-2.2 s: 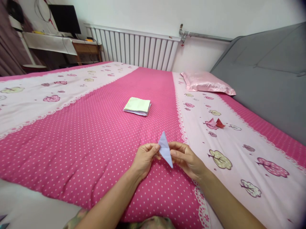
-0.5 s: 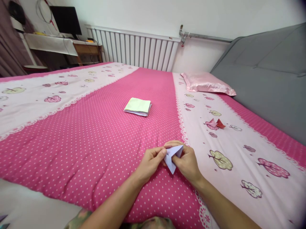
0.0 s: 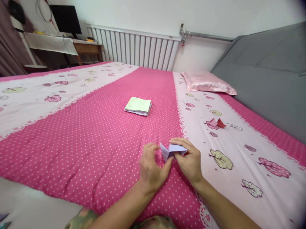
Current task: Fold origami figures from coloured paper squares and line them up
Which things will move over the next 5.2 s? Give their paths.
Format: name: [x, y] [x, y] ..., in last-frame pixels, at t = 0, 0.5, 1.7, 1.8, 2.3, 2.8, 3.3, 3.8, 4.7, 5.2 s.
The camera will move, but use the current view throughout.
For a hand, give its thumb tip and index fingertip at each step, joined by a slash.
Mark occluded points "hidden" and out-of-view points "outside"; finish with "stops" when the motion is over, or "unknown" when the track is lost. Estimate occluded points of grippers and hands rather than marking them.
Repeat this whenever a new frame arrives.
lavender origami paper: [172, 151] [164, 149] [168, 151] [169, 153] [170, 154] [176, 155] [168, 151] [152, 144] [152, 142] [178, 111]
left hand: [169, 158]/[162, 146] [166, 148]/[170, 147] [175, 159]/[177, 158] [175, 158]/[177, 162] [176, 159]/[178, 165] [177, 162]/[179, 171] [172, 154]/[174, 157] [158, 154]/[161, 148] [157, 151]/[159, 145] [182, 120]/[185, 118]
right hand: [175, 148]/[169, 142] [165, 157]/[158, 142] [168, 148]/[169, 151] [167, 149]/[166, 150] [170, 146]/[171, 155] [165, 156]/[165, 157] [175, 140]/[170, 139] [179, 177]/[175, 166] [179, 174]/[174, 164] [198, 126]/[195, 118]

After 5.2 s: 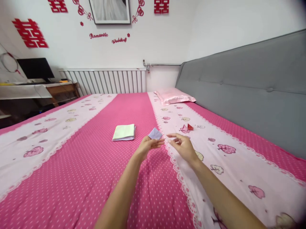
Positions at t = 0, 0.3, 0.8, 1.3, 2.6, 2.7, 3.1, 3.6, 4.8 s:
left hand: [159, 140]/[161, 137] [161, 134]/[163, 131] [160, 136]/[162, 139] [159, 134]/[162, 139] [152, 130]/[155, 130] [152, 129]/[155, 130] [150, 130]/[155, 129] [151, 131]/[156, 133] [151, 129]/[158, 132]
right hand: [169, 141]/[167, 136] [158, 129]/[158, 123] [155, 131]/[156, 133] [156, 131]/[155, 133] [156, 136]/[150, 132] [158, 136]/[150, 132] [157, 136]/[151, 133] [154, 134]/[153, 133] [156, 129]/[158, 129]

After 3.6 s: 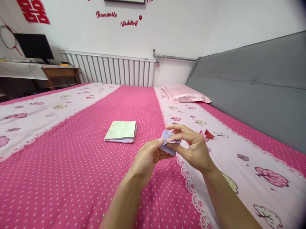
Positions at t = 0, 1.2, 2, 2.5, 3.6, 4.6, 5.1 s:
left hand: [165, 138]/[173, 144] [167, 136]/[178, 142] [161, 133]/[171, 131] [164, 135]/[172, 134] [166, 137]/[166, 143] [173, 148]/[169, 150] [174, 144]/[171, 143]
right hand: [168, 144]/[167, 142] [175, 136]/[177, 137] [170, 138]/[174, 131] [176, 137]/[174, 142] [167, 144]/[171, 147] [173, 148]/[173, 134] [175, 143]/[171, 138]

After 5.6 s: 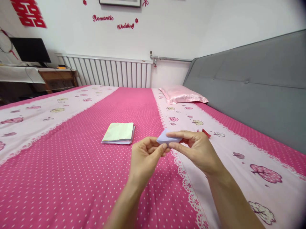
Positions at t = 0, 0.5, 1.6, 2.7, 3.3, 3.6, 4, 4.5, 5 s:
lavender origami paper: [168, 137] [167, 140] [165, 135] [164, 137] [161, 141] [160, 141] [161, 139] [162, 141] [165, 136]
left hand: [169, 145]/[166, 143] [168, 144]/[160, 134] [166, 141]/[160, 133] [164, 143]/[161, 132] [162, 143]/[163, 139] [165, 143]/[163, 140] [160, 139]/[163, 137] [165, 144]/[168, 141] [164, 140]/[164, 146]
right hand: [169, 144]/[166, 134] [170, 143]/[164, 135] [171, 140]/[167, 133] [169, 140]/[168, 126] [169, 141]/[165, 136] [170, 142]/[169, 140] [171, 139]/[167, 134] [166, 143]/[163, 142] [168, 138]/[170, 143]

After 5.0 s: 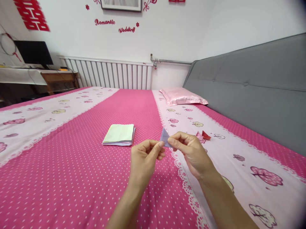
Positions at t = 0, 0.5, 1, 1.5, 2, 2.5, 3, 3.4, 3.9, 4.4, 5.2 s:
lavender origami paper: [165, 138] [165, 143] [165, 145] [166, 145] [170, 147] [166, 145] [159, 144] [163, 143] [168, 150] [164, 146] [164, 147]
left hand: [164, 142]/[164, 147] [161, 140]/[163, 144] [161, 141]/[164, 146] [161, 142]/[164, 148] [167, 142]/[175, 145] [170, 144]/[175, 139] [162, 144]/[169, 137] [165, 143]/[172, 139] [169, 144]/[176, 149] [173, 147]/[174, 154] [166, 143]/[167, 141]
right hand: [169, 139]/[171, 144] [169, 141]/[162, 138] [168, 143]/[161, 139] [169, 144]/[163, 135] [169, 145]/[161, 141] [172, 142]/[159, 136] [165, 145]/[158, 136] [165, 146]/[163, 128] [167, 142]/[164, 143] [169, 139]/[167, 146] [167, 145]/[163, 143]

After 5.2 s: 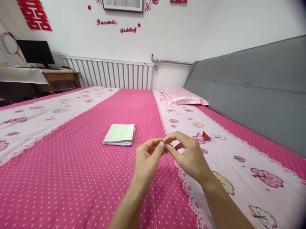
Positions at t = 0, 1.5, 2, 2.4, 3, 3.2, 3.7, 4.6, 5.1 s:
lavender origami paper: [164, 147] [161, 143] [162, 144] [165, 147] [163, 147] [163, 148] [164, 153] stops
left hand: [167, 143]/[168, 141] [152, 139]/[157, 136] [161, 147]/[163, 140] [164, 150]/[163, 138] [165, 147]/[160, 140] [163, 146]/[158, 140] [164, 150]/[160, 141] stops
right hand: [168, 145]/[164, 143] [173, 144]/[173, 142] [167, 143]/[169, 142] [167, 144]/[171, 142] [167, 141]/[165, 140] [168, 141]/[165, 139] [164, 151]/[168, 146] [167, 149]/[159, 144] [169, 150]/[158, 145]

